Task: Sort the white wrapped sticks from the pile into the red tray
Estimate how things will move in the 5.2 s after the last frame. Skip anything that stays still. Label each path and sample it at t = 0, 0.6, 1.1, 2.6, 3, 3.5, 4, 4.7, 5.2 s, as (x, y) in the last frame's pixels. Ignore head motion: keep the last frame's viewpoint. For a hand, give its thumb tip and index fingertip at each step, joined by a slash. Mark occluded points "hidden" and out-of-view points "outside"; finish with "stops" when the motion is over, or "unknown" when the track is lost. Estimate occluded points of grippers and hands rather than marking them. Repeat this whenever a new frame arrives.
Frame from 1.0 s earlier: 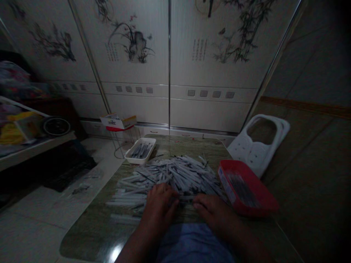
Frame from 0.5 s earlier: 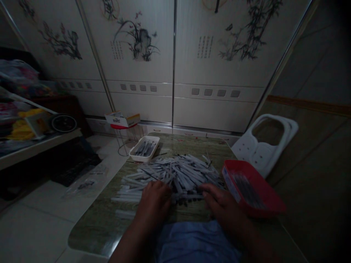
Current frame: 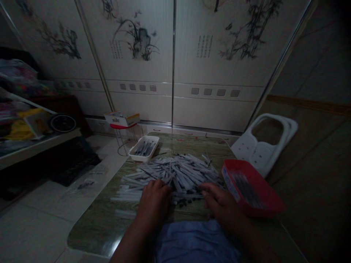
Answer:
white wrapped stick: hidden (167, 182) (156, 184) (185, 199) (171, 186) (163, 181) (170, 187) (180, 191) (180, 191)
left hand: (168, 195)/(171, 197) (166, 186)/(168, 180) (157, 179)/(153, 172) (194, 197)/(193, 199) (169, 186)/(169, 186) (160, 183)/(159, 183) (168, 186)/(168, 186) (179, 188)/(177, 190) (180, 188)/(179, 190)
right hand: (204, 192)/(198, 189) (205, 190)/(202, 187) (198, 198)/(195, 198) (205, 186)/(200, 179) (204, 187)/(200, 194) (195, 208)/(189, 207) (196, 200)/(194, 203) stops

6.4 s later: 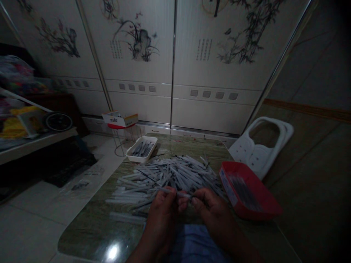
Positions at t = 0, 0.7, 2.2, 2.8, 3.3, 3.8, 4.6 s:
white wrapped stick: (177, 194) (179, 193) (179, 194) (179, 194) (183, 193) (200, 189) (199, 191)
left hand: (178, 190)/(175, 192) (178, 190)/(177, 192) (179, 190)/(178, 192) (179, 190)/(177, 191) (176, 186)/(177, 188) (167, 194)/(167, 193) (172, 195)/(172, 189)
right hand: (195, 199)/(193, 203) (196, 197)/(195, 208) (201, 194)/(198, 211) (198, 198)/(198, 209) (196, 196)/(193, 201) (212, 188)/(214, 191) (214, 188)/(216, 193)

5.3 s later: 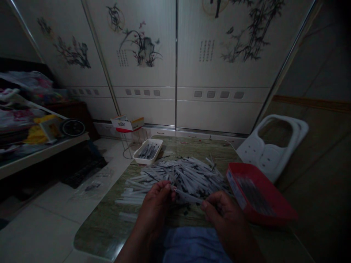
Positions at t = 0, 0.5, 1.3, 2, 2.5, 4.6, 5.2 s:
white wrapped stick: (187, 197) (189, 199) (194, 203) (243, 172) (256, 186) hidden hidden
left hand: (171, 185)/(169, 184) (177, 187)/(176, 187) (184, 190)/(181, 190) (173, 185)/(168, 181) (173, 186)/(168, 182) unknown
right hand: (204, 201)/(206, 209) (200, 208)/(198, 205) (200, 210)/(195, 210) (258, 183)/(255, 179) (268, 193)/(262, 189) (218, 187)/(218, 191) (208, 194)/(207, 198)

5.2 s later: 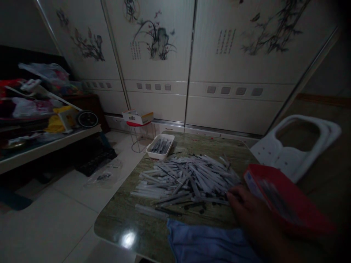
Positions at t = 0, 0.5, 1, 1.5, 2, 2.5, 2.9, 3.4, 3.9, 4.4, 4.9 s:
white wrapped stick: hidden (212, 199) (213, 198) (213, 198) (187, 189) (185, 189) (186, 188) (181, 186) (180, 185) (183, 187) (201, 198)
right hand: (228, 194)/(227, 198) (228, 204)/(223, 200) (232, 205)/(228, 205) (232, 203)/(228, 205) (227, 202)/(220, 200) (222, 205)/(221, 206) (225, 208)/(226, 211) (236, 211)/(236, 215) (238, 213)/(238, 218) (236, 215)/(236, 218) (226, 211)/(225, 214)

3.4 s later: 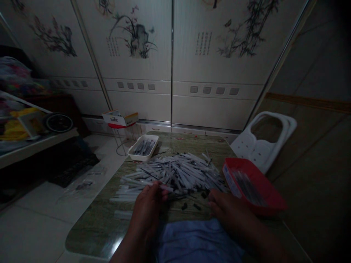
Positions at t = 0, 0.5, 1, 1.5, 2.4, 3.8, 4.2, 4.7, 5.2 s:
white wrapped stick: (162, 186) (161, 185) (164, 188) (181, 196) (171, 189) (180, 194) stops
left hand: (160, 183)/(161, 184) (160, 183)/(160, 185) (162, 183)/(163, 185) (180, 191)/(180, 196) (168, 188)/(169, 188) (178, 190)/(178, 193) stops
right hand: (212, 204)/(213, 208) (213, 206)/(214, 210) (212, 207)/(212, 211) (202, 205)/(202, 208) (205, 210)/(203, 210) (200, 206)/(197, 208) (200, 207)/(199, 209) (199, 204)/(196, 208) (198, 193)/(199, 211)

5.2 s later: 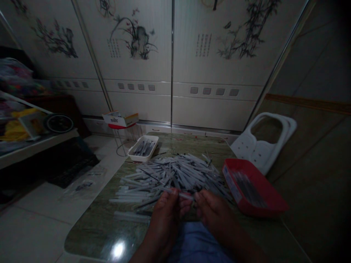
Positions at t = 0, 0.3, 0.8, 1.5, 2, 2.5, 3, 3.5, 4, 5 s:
left hand: (179, 190)/(180, 193) (177, 190)/(178, 192) (176, 190)/(176, 192) (178, 190)/(179, 192) (176, 189)/(177, 192) (179, 191)/(182, 191) (178, 191)/(179, 193) (181, 191)/(185, 190) (180, 190)/(186, 198) (181, 191)/(187, 195)
right hand: (198, 194)/(199, 212) (195, 200)/(195, 202) (197, 200)/(195, 199) (197, 200)/(196, 206) (195, 200)/(193, 201) (199, 191)/(200, 211) (198, 198)/(197, 208) (201, 192)/(203, 206) (198, 195)/(201, 208) (199, 191)/(199, 206)

